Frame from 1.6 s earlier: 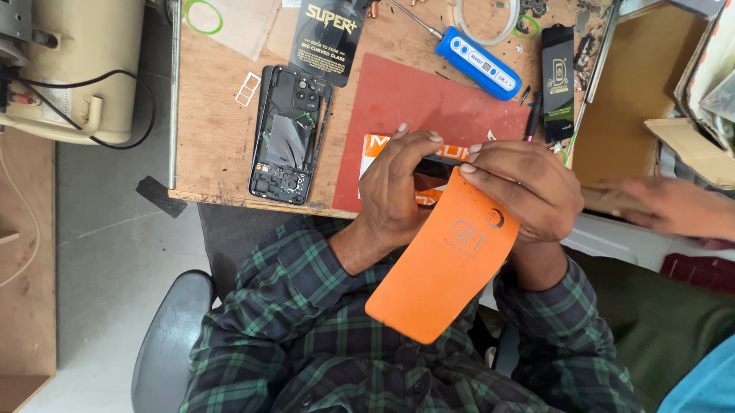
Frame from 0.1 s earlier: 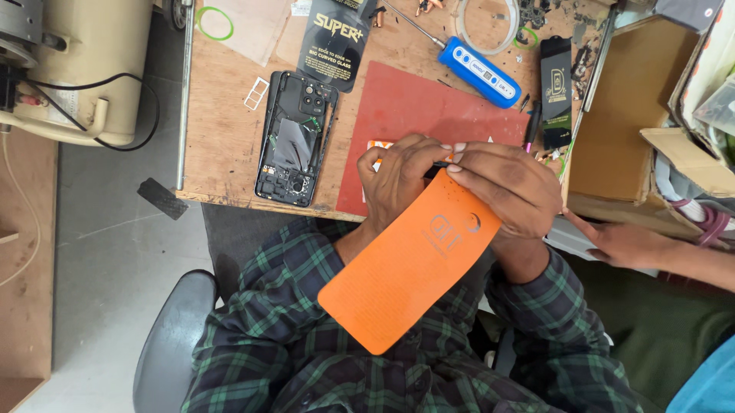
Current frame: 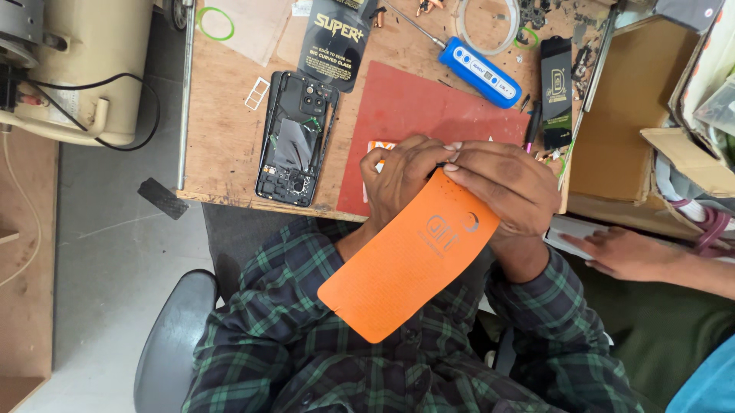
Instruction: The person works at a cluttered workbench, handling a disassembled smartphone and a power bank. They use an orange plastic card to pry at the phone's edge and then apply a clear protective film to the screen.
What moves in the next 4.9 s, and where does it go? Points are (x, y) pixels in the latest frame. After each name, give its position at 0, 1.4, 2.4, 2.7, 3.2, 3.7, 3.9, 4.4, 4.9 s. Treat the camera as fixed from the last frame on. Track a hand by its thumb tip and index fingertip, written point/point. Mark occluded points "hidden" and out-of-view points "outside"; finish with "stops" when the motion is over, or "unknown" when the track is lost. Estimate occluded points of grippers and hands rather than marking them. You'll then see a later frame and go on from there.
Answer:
orange plastic card: (410, 255) (614, 280) (450, 256) (447, 262) (483, 278) (587, 94) (571, 95) (467, 288) (476, 292)
black smartphone with dark screen: (436, 170) (445, 178) (444, 178) (444, 179) (440, 180) (438, 180) (440, 184) stops
left hand: (458, 172)/(445, 148) (470, 186)/(438, 142) (476, 189)/(437, 150) (474, 191)/(435, 153) (468, 189)/(436, 154) (463, 186)/(434, 151) (466, 190)/(439, 154) (468, 192)/(446, 159) (466, 189)/(445, 165)
right hand: (445, 185)/(451, 161) (497, 185)/(515, 175) (480, 193)/(494, 178) (480, 194)/(492, 176) (485, 192)/(492, 169) (485, 183)/(495, 162) (484, 186)/(493, 163) (480, 199)/(489, 176) (475, 200)/(493, 179)

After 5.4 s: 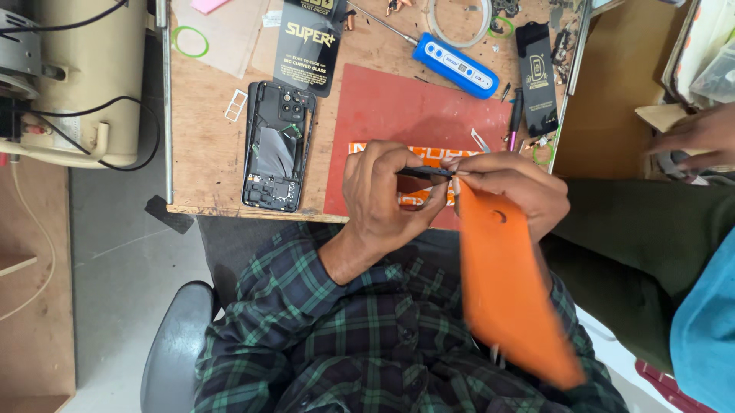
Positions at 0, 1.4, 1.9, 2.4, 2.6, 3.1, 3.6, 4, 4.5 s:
orange plastic card: (511, 281) (421, 269) (425, 287) (535, 61) (520, 74) (501, 75) stops
black smartphone with dark screen: (421, 176) (421, 176) (420, 177) (449, 153) (414, 160) (397, 159) (397, 159) (397, 159) (397, 147)
clear plastic film: (283, 46) (283, 46) (283, 46) (283, 46) (283, 46) (283, 46) (313, 43) (440, 171) (542, 90)
left hand: (443, 180)/(414, 155) (444, 183)/(416, 154) (442, 188)/(417, 149) (425, 174)/(440, 109) (401, 162)/(458, 109) (319, 40)/(261, 7) (302, 43)/(302, 33) (400, 155)/(404, 146) (379, 181)/(372, 123)
right hand: (450, 187)/(465, 176) (444, 194)/(452, 173) (431, 194)/(441, 168) (497, 132)/(498, 127) (501, 120)/(507, 117) (542, 126)/(564, 102) (519, 149)/(530, 122) (447, 172)/(450, 155) (494, 137)/(508, 122)

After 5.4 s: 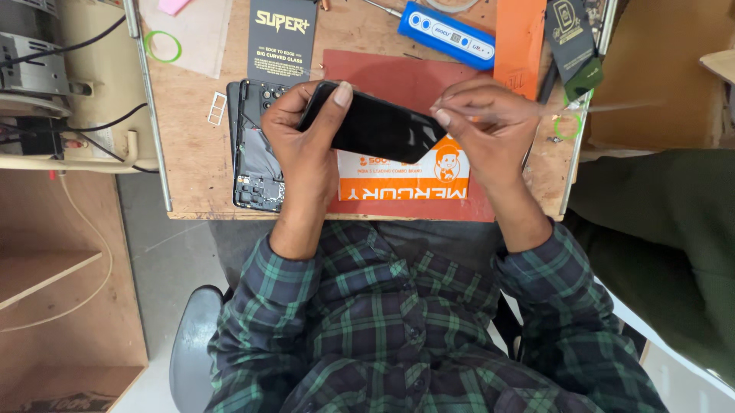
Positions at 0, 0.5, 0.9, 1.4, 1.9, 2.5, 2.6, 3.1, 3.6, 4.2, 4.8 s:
black smartphone with dark screen: (373, 123) (368, 134) (362, 141) (357, 140) (359, 142) (359, 144) stops
clear plastic film: (540, 110) (468, 71) (472, 51) (473, 55) (475, 172) (444, 190) (434, 197) (420, 198) (412, 200) (428, 174) (401, 204)
left hand: (343, 95)/(342, 93) (285, 109)/(366, 81) (286, 132)/(377, 112) (297, 139)/(376, 104) (304, 142)/(377, 105) (308, 148)/(367, 102) (305, 150)/(366, 102) (301, 154)/(363, 104) (300, 154)/(362, 104) (294, 150)/(363, 104) (291, 151)/(361, 106)
right hand: (437, 114)/(445, 108) (425, 132)/(433, 120) (412, 115)/(425, 111) (396, 113)/(406, 108) (397, 117)/(404, 105) (398, 126)/(405, 120) (398, 127)/(405, 121) (395, 129)/(404, 124) (394, 129)/(403, 124) (395, 126)/(397, 115) (395, 126)/(398, 118)

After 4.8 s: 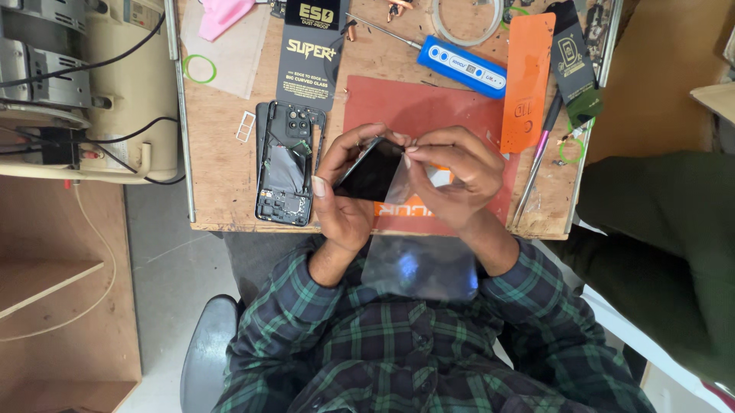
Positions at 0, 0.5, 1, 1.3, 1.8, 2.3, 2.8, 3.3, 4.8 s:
clear plastic film: (423, 233) (415, 242) (431, 236) (417, 244) (424, 243) (438, 235) (445, 230) (451, 224) (491, 131)
left hand: (315, 177)/(379, 133) (306, 169)/(375, 132) (312, 172)/(379, 134) (316, 171)/(382, 133) (316, 173)/(374, 128) (314, 171)/(369, 130) (315, 166)/(364, 132) (311, 166)/(350, 144) (294, 151)/(330, 123)
right hand: (410, 152)/(415, 146) (409, 154)/(412, 145) (411, 154)/(415, 144) (411, 155)/(416, 147) (410, 156)/(415, 150) (412, 157)/(413, 149) (418, 157)/(421, 152) (426, 162)/(430, 160) (437, 170)/(438, 163)

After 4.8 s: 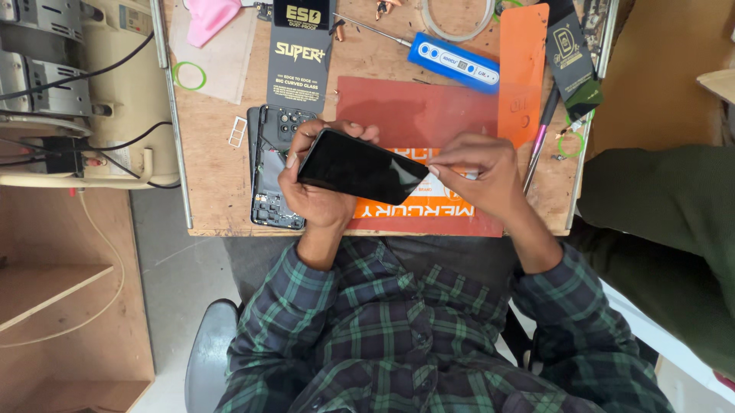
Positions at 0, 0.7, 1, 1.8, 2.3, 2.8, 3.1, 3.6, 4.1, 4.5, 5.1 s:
clear plastic film: (488, 128) (474, 172) (468, 170) (463, 172) (458, 170) (457, 165) (455, 161) (447, 195) (454, 215) (469, 209) (466, 110)
left hand: (290, 155)/(326, 126) (296, 157)/(343, 133) (302, 164)/(347, 138) (302, 168)/(352, 139) (306, 167)/(357, 142) (308, 169)/(358, 144) (307, 171)/(358, 145) (308, 169)/(357, 144) (305, 178)/(348, 148) (302, 177)/(343, 146) (300, 163)/(330, 140)
right hand: (435, 169)/(436, 163) (429, 165)/(436, 162) (427, 167)/(430, 162) (420, 165)/(425, 160) (406, 161)/(411, 158) (393, 156)/(407, 154) (386, 154)/(400, 154) (387, 157)/(394, 154) (412, 166)/(419, 167) (431, 172)/(441, 176) (442, 170)/(435, 168)

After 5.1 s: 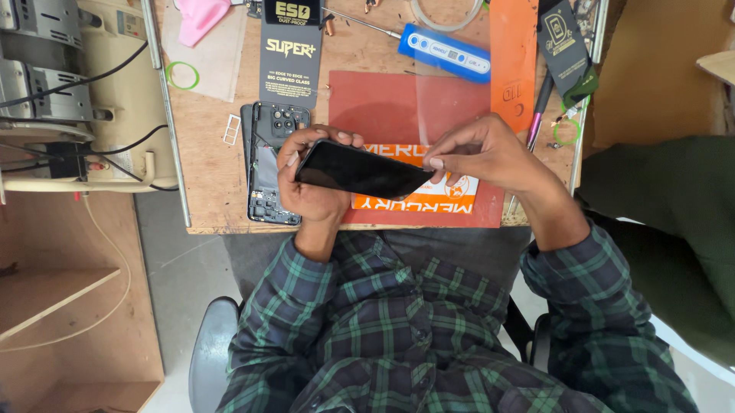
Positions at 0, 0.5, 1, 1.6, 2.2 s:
black smartphone with dark screen: (362, 170) (357, 167) (359, 172) (359, 170) (380, 167)
clear plastic film: (457, 101) (464, 121) (466, 199) (468, 129) (469, 77)
left hand: (293, 161)/(321, 137) (286, 159)/(326, 121) (296, 167)/(335, 141) (299, 164)/(334, 139) (306, 139)/(349, 125)
right hand: (436, 163)/(429, 161) (428, 164)/(429, 158) (423, 163)/(427, 162) (405, 157)/(404, 152) (432, 156)/(437, 148)

